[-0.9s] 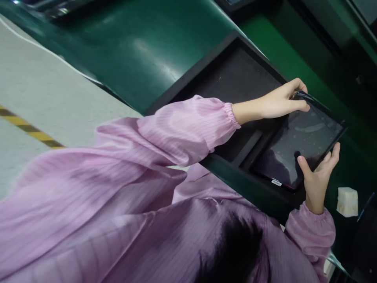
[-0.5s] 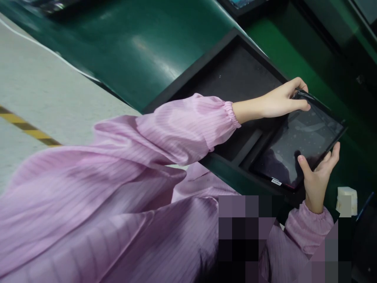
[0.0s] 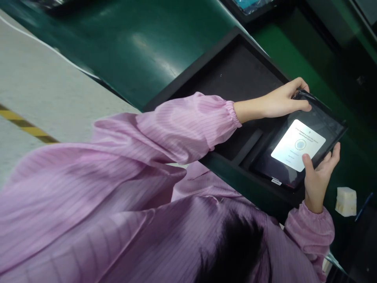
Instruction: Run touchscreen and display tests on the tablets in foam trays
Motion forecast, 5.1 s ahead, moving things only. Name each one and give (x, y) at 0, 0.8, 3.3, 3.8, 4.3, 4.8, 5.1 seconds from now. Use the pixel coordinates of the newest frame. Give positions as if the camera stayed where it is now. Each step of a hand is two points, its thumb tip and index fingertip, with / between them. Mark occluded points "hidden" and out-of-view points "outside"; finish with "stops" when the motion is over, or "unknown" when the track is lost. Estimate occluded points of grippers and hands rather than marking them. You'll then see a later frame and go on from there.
black tablet with one white label: (299, 141) (299, 145) hidden outside outside (320, 132) (319, 132)
right hand: (303, 154)/(336, 144) (289, 166)/(345, 148) unknown

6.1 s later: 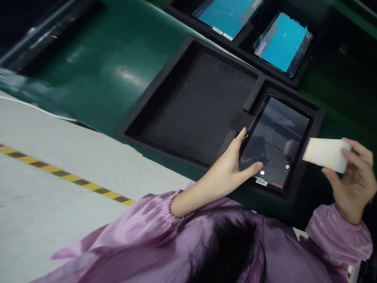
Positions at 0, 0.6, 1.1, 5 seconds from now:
black tablet with one white label: (276, 143) (277, 141) (277, 140) (346, 88)
white sponge block: (327, 154) (307, 153) (307, 154) (367, 185)
left hand: (261, 161)/(245, 128) (266, 173)/(248, 125) (265, 173)/(249, 125) unknown
right hand: (322, 168)/(343, 152) (303, 163)/(308, 153) (302, 163)/(309, 154) unknown

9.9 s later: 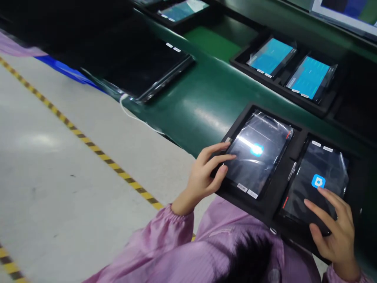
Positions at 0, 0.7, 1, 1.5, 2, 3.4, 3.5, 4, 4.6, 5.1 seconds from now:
left hand: (223, 163)/(235, 158) (231, 163)/(240, 159) (231, 164)/(241, 160) (242, 166)/(250, 164) (259, 131)/(261, 118) (259, 161)/(268, 153) (260, 164)/(267, 159) (252, 166)/(263, 156) (235, 154)/(240, 144) (245, 174)/(252, 166)
right hand: (313, 220)/(307, 205) (319, 214)/(313, 202) (327, 214)/(323, 201) (341, 215)/(329, 205) (348, 191)/(340, 169) (302, 187)/(297, 178) (303, 186)/(298, 178) (306, 185)/(301, 176) (304, 185)/(299, 175) (308, 185)/(302, 175)

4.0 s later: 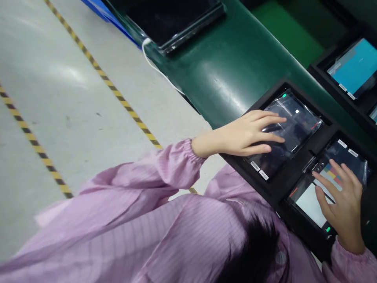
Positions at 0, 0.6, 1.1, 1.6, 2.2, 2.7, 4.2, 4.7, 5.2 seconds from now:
black foam tray with two tablets: (306, 161) (306, 161) (306, 161) (306, 161) (306, 161) (306, 161) (371, 104) outside outside
black foam tray with two tablets: (366, 90) (366, 90) (366, 90) (366, 90) (366, 90) (366, 90) hidden hidden (321, 166)
left hand: (270, 152)/(281, 144) (255, 134)/(260, 125) (259, 157)/(266, 151) (278, 165)/(287, 154) (259, 159)/(252, 152) (285, 173)/(287, 161) (338, 131)/(343, 112) (294, 67)/(296, 62) (277, 117)/(280, 100)
right hand: (317, 184)/(314, 175) (315, 184)/(312, 173) (319, 185)/(316, 173) (313, 183)/(309, 170) outside outside unknown

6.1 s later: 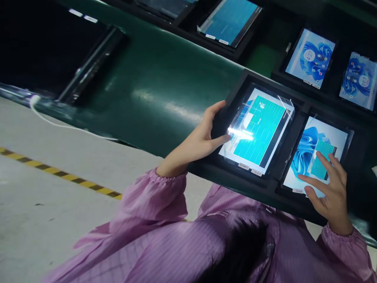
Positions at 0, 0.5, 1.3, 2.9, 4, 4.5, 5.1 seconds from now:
left hand: (231, 136)/(225, 101) (226, 147)/(224, 105) (230, 145)/(225, 106) (209, 141)/(196, 108) (230, 104)/(206, 78) (217, 116)/(207, 90) (208, 142)/(189, 107)
right hand: (304, 183)/(296, 179) (294, 191)/(289, 187) (305, 190)/(298, 185) (322, 167)/(339, 149) (329, 143)/(324, 134) (288, 165)/(281, 154) (345, 132)/(343, 121)

